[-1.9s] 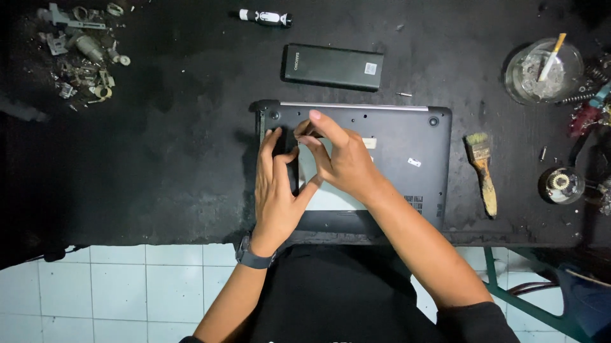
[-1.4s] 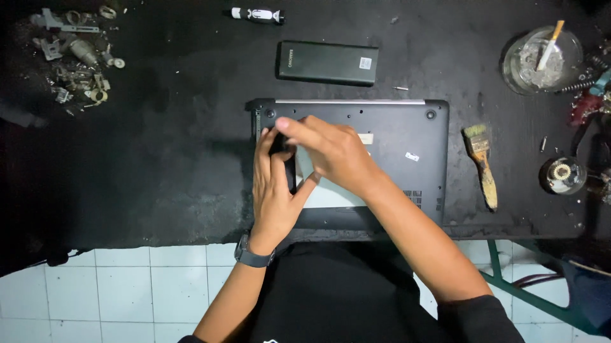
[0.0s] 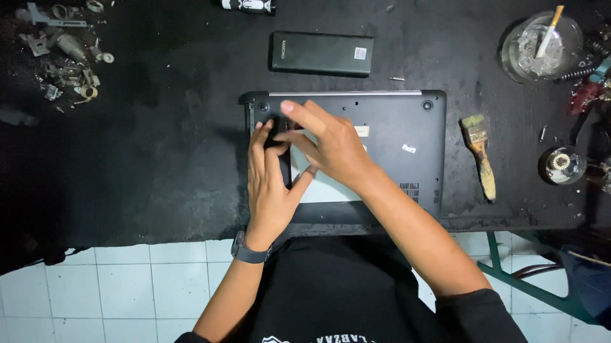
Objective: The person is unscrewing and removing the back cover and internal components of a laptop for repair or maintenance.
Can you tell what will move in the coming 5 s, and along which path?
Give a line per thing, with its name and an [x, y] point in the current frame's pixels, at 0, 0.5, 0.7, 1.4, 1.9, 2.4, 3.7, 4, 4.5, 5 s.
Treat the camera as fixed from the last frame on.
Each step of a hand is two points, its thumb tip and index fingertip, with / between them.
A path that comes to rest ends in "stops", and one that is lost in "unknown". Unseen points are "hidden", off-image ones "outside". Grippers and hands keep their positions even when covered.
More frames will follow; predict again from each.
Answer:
black precision screwdriver: [285, 124] [285, 129] [292, 122] [294, 123] [295, 120] [293, 114] [293, 121] [294, 119] [297, 112] [292, 124]
right hand: [291, 130]/[282, 102] [297, 130]/[283, 113] [305, 133]/[291, 108] [287, 134]/[289, 97] [292, 134]/[294, 94] [294, 127]/[293, 90] [291, 127]/[291, 99] [291, 126]/[296, 94] [292, 125]/[302, 88] [285, 133]/[290, 99]

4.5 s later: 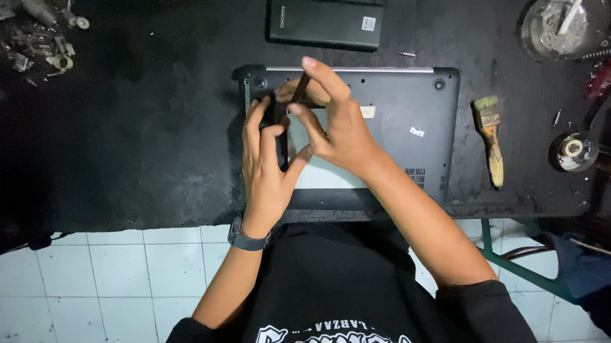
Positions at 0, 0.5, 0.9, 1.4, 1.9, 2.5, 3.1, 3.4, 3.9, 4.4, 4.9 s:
black precision screwdriver: [300, 91] [293, 104] [298, 98] [288, 105] [300, 92] [386, 113] [451, 203] [450, 207] [412, 166] [419, 174] [430, 175]
silver optical drive: [323, 161] [323, 162] [322, 160] [322, 162] [324, 162] [321, 160] [320, 162] [318, 163] [320, 175] [353, 190] [361, 192]
left hand: [308, 145]/[285, 134] [313, 148]/[291, 129] [313, 147]/[289, 131] [313, 147]/[288, 131] [309, 147]/[288, 134] [301, 160]/[282, 138] [324, 162]/[284, 122] [318, 163]/[293, 119] [307, 161]/[298, 132] [331, 188]/[307, 207] [344, 181]/[353, 166]
right hand: [293, 105]/[307, 62] [285, 114]/[291, 76] [286, 115]/[296, 70] [290, 112]/[285, 87] [285, 105]/[315, 62] [369, 130]/[424, 72] [472, 215]/[501, 146] [475, 218]/[477, 142] [414, 179]/[453, 125] [420, 181]/[470, 135] [413, 172]/[514, 166]

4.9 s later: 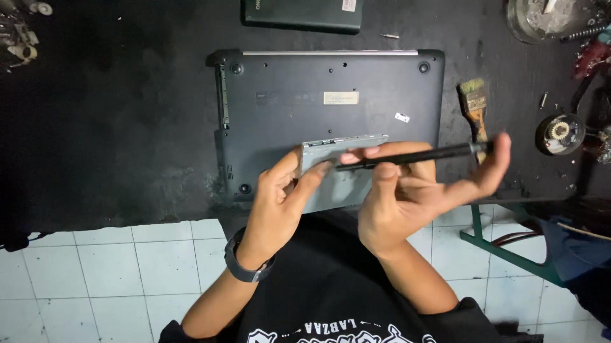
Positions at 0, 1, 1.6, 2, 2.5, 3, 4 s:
black precision screwdriver: [411, 157] [380, 178] [334, 179] [336, 153] [332, 167] [338, 166] [343, 175]
silver optical drive: [342, 178] [334, 183] [330, 186] [329, 185] [328, 185] [325, 181] [325, 178]
left hand: [324, 168]/[333, 151] [329, 169]/[335, 158] [316, 163]/[323, 158] [320, 159]/[321, 160] [311, 161]/[319, 156] [321, 153]/[321, 146] [310, 157]/[314, 158]
right hand: [392, 155]/[496, 144] [351, 165]/[435, 199] [351, 198]/[311, 164] [368, 156]/[306, 135] [316, 162]/[319, 165] [316, 160]/[339, 150] [328, 151]/[338, 161]

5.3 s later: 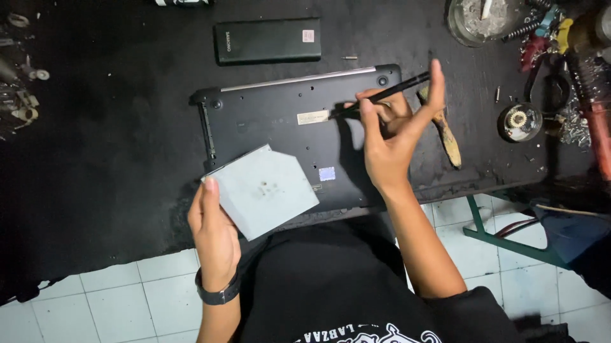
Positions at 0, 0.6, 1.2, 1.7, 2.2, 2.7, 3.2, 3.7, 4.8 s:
black precision screwdriver: [385, 94] [405, 102] [416, 112] [355, 172] [343, 173] [345, 181] [336, 177] [342, 186] [369, 158]
silver optical drive: [263, 191] [299, 200] [306, 199] [302, 207] [300, 209] [303, 208] [303, 206] [304, 214] [308, 209]
small metal bracket: hidden [367, 127] [373, 137] [312, 201] [305, 207] [310, 207] [306, 207] [313, 215] [311, 213]
left hand: [207, 180]/[230, 182] [284, 213]/[290, 201] [303, 211]/[297, 199] [316, 212]/[305, 196] [312, 211]/[303, 204] [312, 209]/[309, 202] [307, 209]/[298, 193] [312, 215]/[308, 209] [316, 217]/[310, 209]
right hand: [369, 99]/[435, 67] [372, 131]/[377, 115] [378, 136]/[381, 135] [328, 194]/[323, 194] [323, 201]/[319, 203] [327, 207]/[325, 211] [320, 205]/[312, 199] [324, 215]/[319, 210] [342, 206]/[334, 180]

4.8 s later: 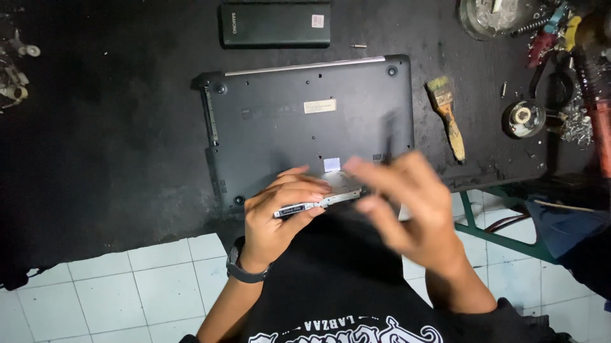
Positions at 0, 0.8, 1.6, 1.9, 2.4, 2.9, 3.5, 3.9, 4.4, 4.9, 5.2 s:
black precision screwdriver: [387, 148] [377, 71] [393, 64] [407, 115] [382, 143] [385, 143] [391, 210] [372, 224] [362, 244] [351, 223] [352, 229]
left hand: [328, 206]/[322, 199] [323, 202]/[316, 193] stops
right hand: [357, 196]/[349, 169] [356, 81]/[409, 53] [368, 71]/[443, 38] [386, 126]/[468, 69] [360, 154]/[430, 97] [359, 154]/[434, 101] [338, 208]/[363, 195] [337, 228]/[356, 208] [372, 271]/[317, 216] [355, 249]/[316, 192] [352, 257]/[327, 214]

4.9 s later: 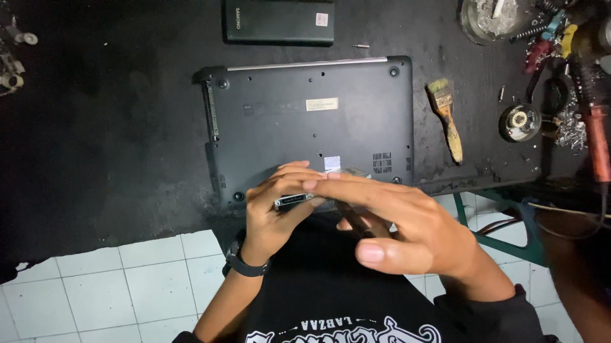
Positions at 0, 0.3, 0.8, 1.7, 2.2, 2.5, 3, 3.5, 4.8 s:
black precision screwdriver: [353, 220] [354, 226] [361, 225] [367, 222] [356, 180] [349, 186] [349, 181] [386, 153] outside
silver optical drive: [315, 194] [319, 190] [321, 188] [320, 194] [318, 195] [317, 198] [316, 195] [315, 181] outside
left hand: [322, 198]/[314, 188] [323, 197]/[315, 191] [324, 195]/[317, 190] [323, 200]/[316, 193] [322, 196]/[316, 191] [329, 193]/[325, 190] [329, 192]/[327, 189] [305, 187]/[300, 184] [295, 154]/[301, 136]
right hand: [357, 245]/[318, 189] [354, 253]/[328, 211] [367, 253]/[335, 205] [385, 238]/[336, 206] [333, 203]/[331, 190] [336, 191]/[327, 204] [329, 189]/[333, 202] [363, 205]/[356, 155] outside

